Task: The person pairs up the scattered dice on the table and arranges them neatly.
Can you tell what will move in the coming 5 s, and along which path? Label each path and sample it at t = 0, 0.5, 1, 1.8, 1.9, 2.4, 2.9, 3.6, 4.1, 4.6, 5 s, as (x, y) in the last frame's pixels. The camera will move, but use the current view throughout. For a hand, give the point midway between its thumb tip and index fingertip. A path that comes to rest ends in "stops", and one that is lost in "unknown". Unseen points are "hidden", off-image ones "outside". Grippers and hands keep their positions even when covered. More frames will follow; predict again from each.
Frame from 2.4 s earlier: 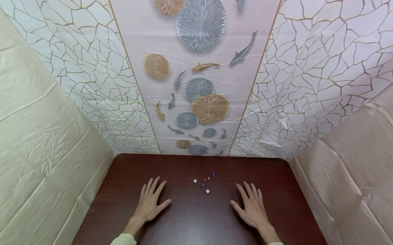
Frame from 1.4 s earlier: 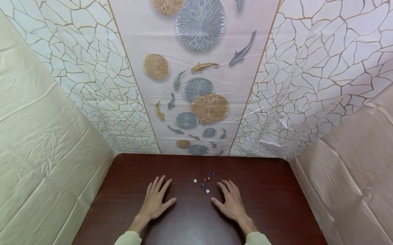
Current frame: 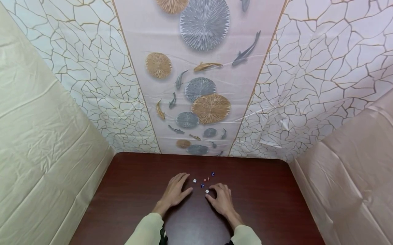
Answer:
white die: (207, 191) (207, 191) (207, 191) (208, 191) (209, 192) (209, 198) (209, 205) stops
white die: (195, 180) (195, 180) (194, 181) (195, 180) (195, 181) (194, 181) (194, 181) (194, 181) (195, 181) (193, 182) (192, 189)
left hand: (194, 180) (197, 179) (199, 179) (199, 179) (199, 179) (199, 179) (199, 179) (199, 179) (199, 180) (197, 182) (196, 189)
right hand: (211, 190) (211, 191) (211, 191) (212, 191) (212, 192) (213, 197) (212, 204) stops

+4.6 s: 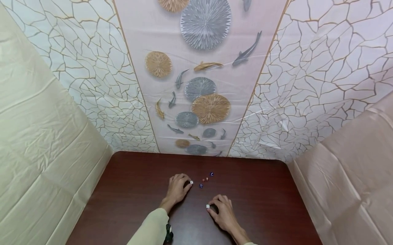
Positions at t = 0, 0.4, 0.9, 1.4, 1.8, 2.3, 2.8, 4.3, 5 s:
white die: (192, 182) (191, 189) (191, 195) (198, 201) (202, 205) (204, 206) stops
left hand: (196, 182) (195, 189) (194, 194) (201, 201) (205, 204) stops

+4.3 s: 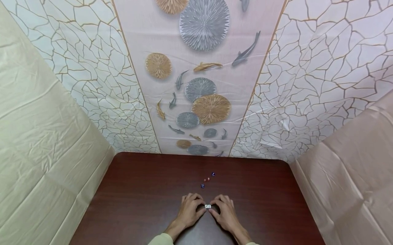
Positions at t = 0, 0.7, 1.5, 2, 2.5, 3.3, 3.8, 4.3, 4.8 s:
blue die: (214, 174) (214, 174) (214, 174) (214, 174) (213, 174) (213, 174) (214, 176) (213, 183) (212, 190)
right hand: (213, 206) (213, 203) (221, 182) (220, 175) (217, 173) (217, 173) (218, 175) (216, 183) (215, 189)

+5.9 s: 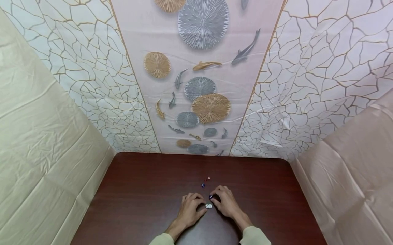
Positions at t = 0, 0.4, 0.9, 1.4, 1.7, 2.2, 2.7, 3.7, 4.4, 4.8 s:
left hand: (211, 205) (210, 205) (211, 205) (207, 203) (205, 195) (203, 187) (205, 185) stops

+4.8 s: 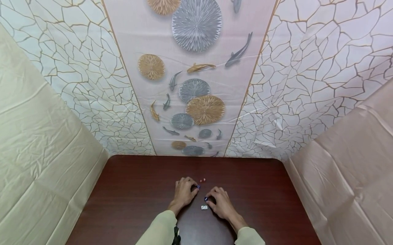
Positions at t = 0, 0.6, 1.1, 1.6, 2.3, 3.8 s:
blue die: (198, 187) (198, 189) (200, 195) (201, 199) stops
left hand: (202, 187) (202, 190) (204, 195) (205, 198) stops

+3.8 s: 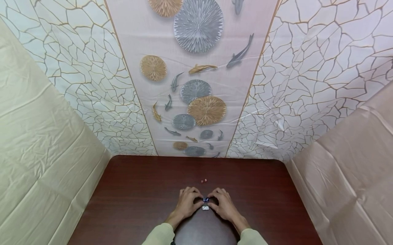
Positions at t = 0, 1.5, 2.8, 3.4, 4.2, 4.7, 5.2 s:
small red die: (206, 180) (206, 180) (206, 180) (208, 186) (207, 192) stops
right hand: (211, 199) (212, 179) (210, 180) (212, 186) (211, 191) stops

